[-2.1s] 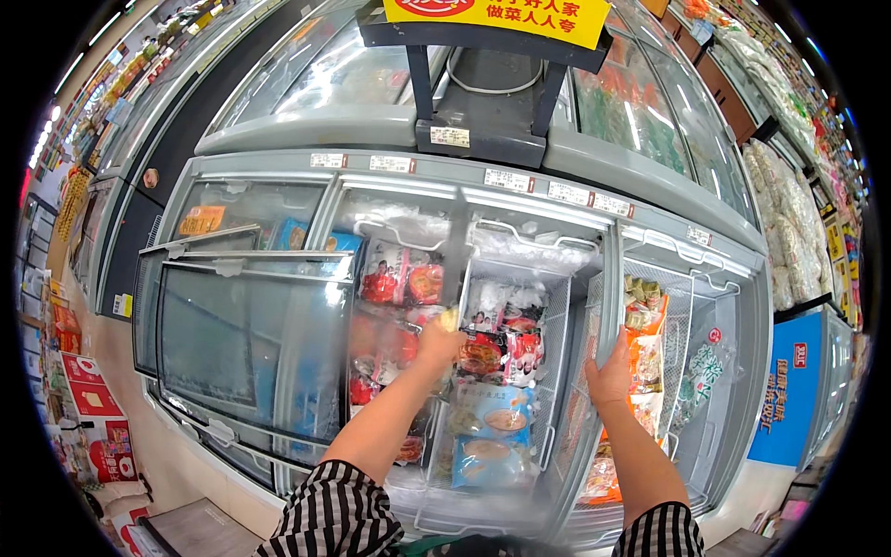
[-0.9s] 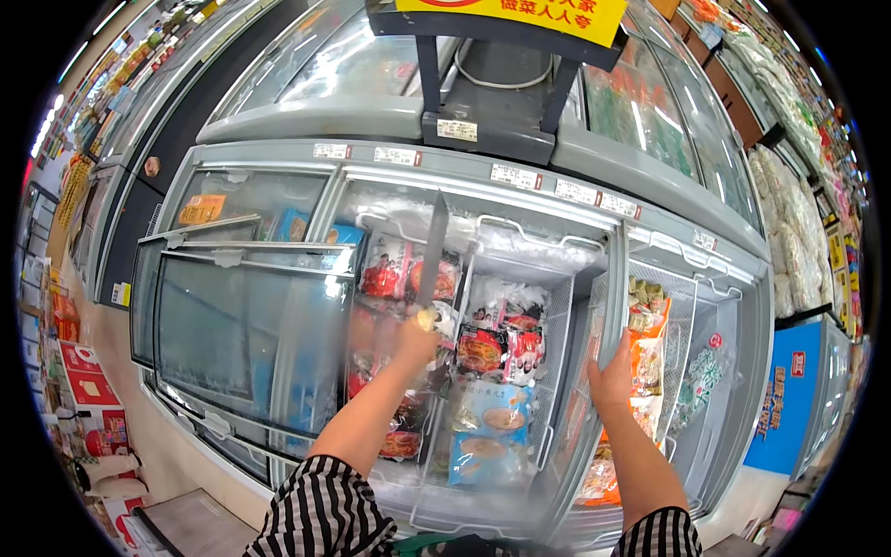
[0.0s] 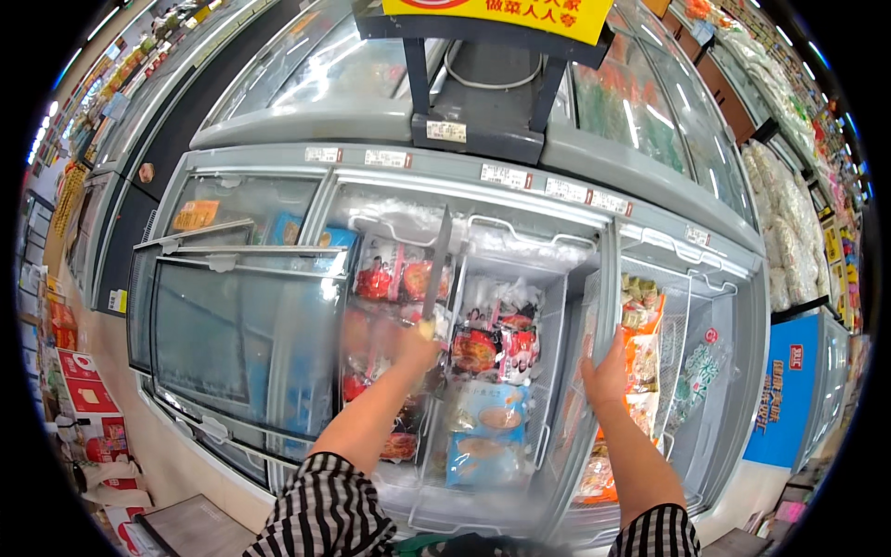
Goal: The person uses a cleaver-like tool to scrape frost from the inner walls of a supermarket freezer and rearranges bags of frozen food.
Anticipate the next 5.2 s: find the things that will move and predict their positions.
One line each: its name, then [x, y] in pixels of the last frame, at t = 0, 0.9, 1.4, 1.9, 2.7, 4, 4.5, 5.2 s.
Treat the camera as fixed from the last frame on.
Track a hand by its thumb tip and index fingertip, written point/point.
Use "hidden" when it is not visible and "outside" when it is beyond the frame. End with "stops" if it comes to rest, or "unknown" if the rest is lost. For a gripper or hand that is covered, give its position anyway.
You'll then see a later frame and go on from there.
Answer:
steel cleaver with pale handle: [436, 276] [407, 280] [413, 271] [415, 268] [384, 255] [421, 233] [415, 222] [415, 220]
left hand: [436, 341]/[431, 337] [431, 345]/[426, 343] [429, 336]/[424, 331] [432, 335]/[426, 327] [414, 310]/[406, 311] [283, 308]/[260, 277] stops
right hand: [589, 360]/[622, 328] [589, 362]/[623, 327] [590, 362]/[622, 329] [590, 361]/[623, 326] [590, 362]/[623, 328] [435, 274]/[441, 272] [427, 258]/[433, 258] [423, 259]/[433, 264]

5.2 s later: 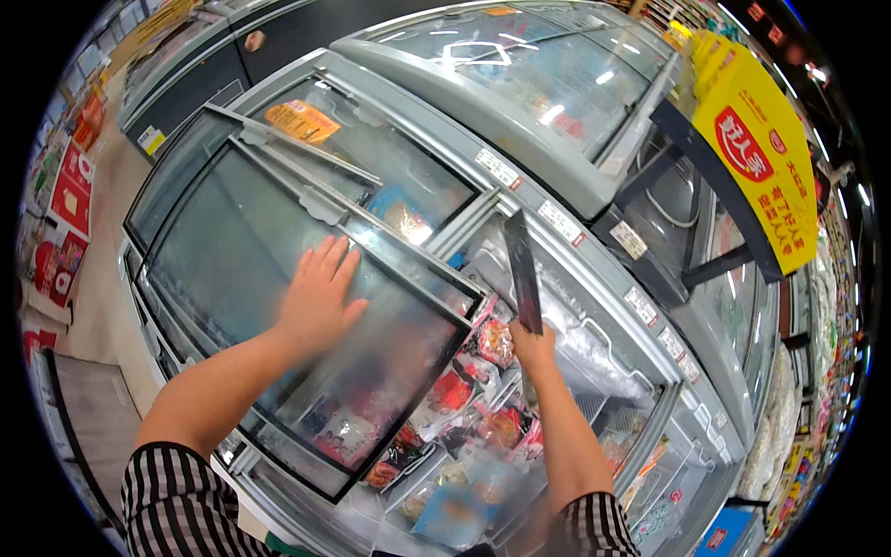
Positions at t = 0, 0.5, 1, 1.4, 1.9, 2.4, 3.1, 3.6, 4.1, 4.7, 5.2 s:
steel cleaver with pale handle: [525, 283] [537, 294] [517, 287] [519, 289] [545, 302] [504, 289] [496, 289] [525, 297] [495, 283] [539, 314] [514, 309]
left hand: [357, 304]/[353, 253] [349, 304]/[352, 258] [513, 408]/[491, 371] [525, 378]/[508, 351] [509, 372]/[495, 354] [508, 360]/[498, 353] [506, 369]/[494, 358] [501, 370]/[486, 363] [503, 370]/[485, 361] [506, 392]/[493, 377] [515, 393]/[501, 378]
right hand: [513, 324]/[516, 332] [509, 322]/[506, 333] [511, 323]/[514, 332] [502, 326]/[504, 338] [494, 325]/[488, 342] [489, 323]/[487, 339] [483, 328]/[482, 339] [485, 327]/[480, 339] [475, 327]/[475, 335] [491, 347]/[487, 353] [497, 347]/[494, 356]

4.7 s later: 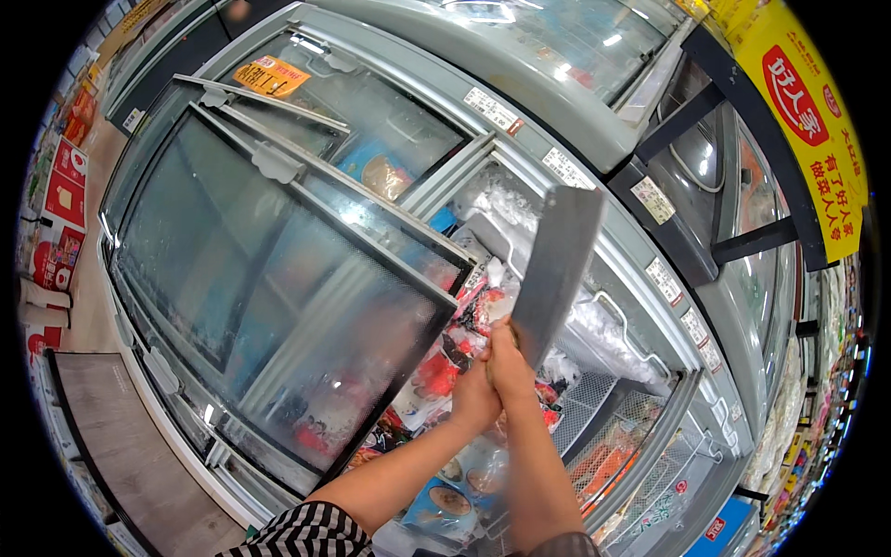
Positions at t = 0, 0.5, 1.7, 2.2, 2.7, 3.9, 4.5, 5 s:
steel cleaver with pale handle: [550, 285] [521, 278] [510, 263] [490, 255] [502, 253] [501, 297] [518, 447] [347, 459]
left hand: [509, 375]/[494, 356] [519, 376]/[504, 357] [498, 367]/[487, 354] [501, 363]/[489, 352] [503, 358]/[489, 346] [498, 401]/[485, 383] [454, 517]/[453, 493] [329, 520]/[319, 499]
right hand: [492, 323]/[487, 330] [500, 322]/[496, 334] [473, 309]/[470, 319] [471, 304]/[474, 316] [475, 301]/[474, 313] [471, 342]/[472, 349] [458, 468]/[461, 465] [413, 536]/[426, 517]

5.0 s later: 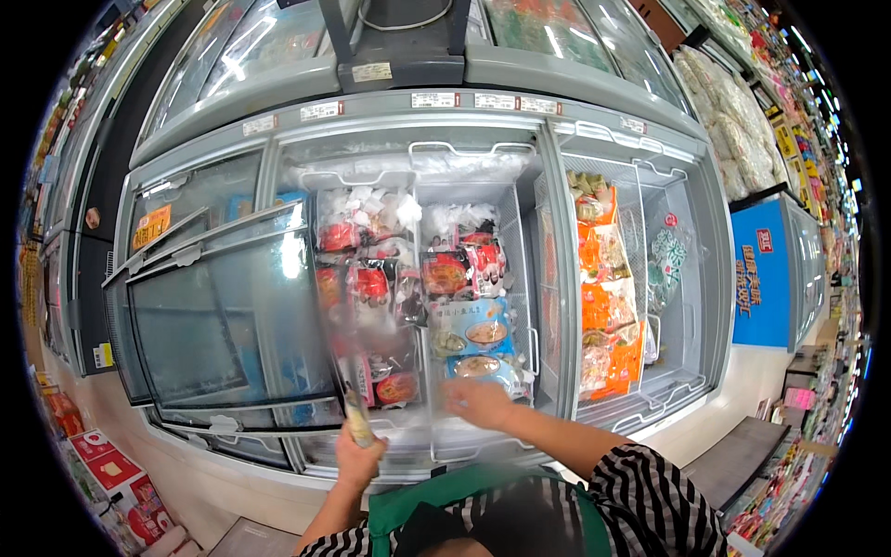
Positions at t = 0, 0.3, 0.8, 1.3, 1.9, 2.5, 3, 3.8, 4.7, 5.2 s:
steel cleaver with pale handle: [344, 376] [226, 339] [214, 332] [213, 331] [218, 345] stops
left hand: [384, 440]/[367, 430] [284, 414]/[268, 409] [251, 401]/[222, 389] [252, 401]/[215, 382] [305, 383]/[271, 346] [314, 350]/[281, 315] [312, 345]/[283, 313] [309, 336]/[282, 305] [554, 363]/[518, 334] [553, 370]/[519, 337]
right hand: [447, 408]/[447, 387] [506, 396]/[507, 372] [530, 384]/[538, 358] unknown

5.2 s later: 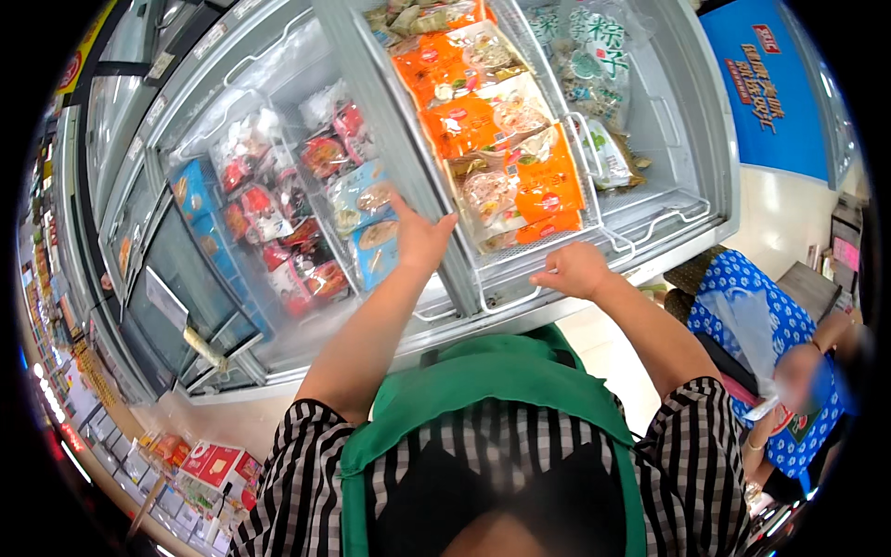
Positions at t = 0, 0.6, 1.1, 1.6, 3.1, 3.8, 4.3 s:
left hand: [450, 217]/[394, 190] [442, 224]/[391, 196] [441, 224]/[391, 199] [447, 227]/[392, 203] [453, 209]/[400, 193] [467, 201]/[406, 182] [468, 216]/[404, 198]
right hand: [533, 281]/[558, 279] [521, 263]/[537, 270] [519, 255]/[526, 253] [518, 261]/[532, 268] [541, 249]/[544, 235] [557, 262]/[564, 233] [548, 263]/[554, 242]

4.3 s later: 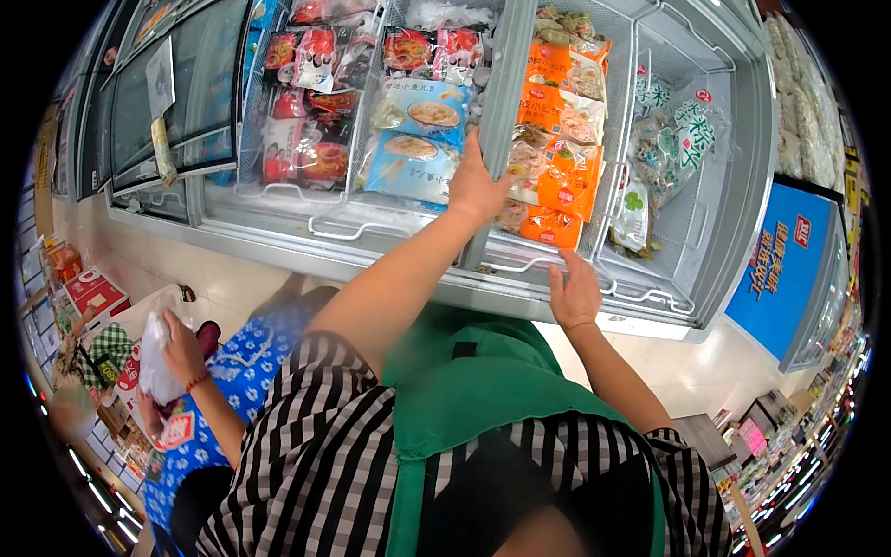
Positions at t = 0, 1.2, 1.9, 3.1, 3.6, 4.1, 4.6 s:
left hand: [516, 183]/[470, 128] [525, 179]/[483, 144] [519, 176]/[476, 142] [516, 171]/[481, 149] [518, 169]/[485, 152] [521, 166]/[486, 145] [490, 158]/[476, 139]

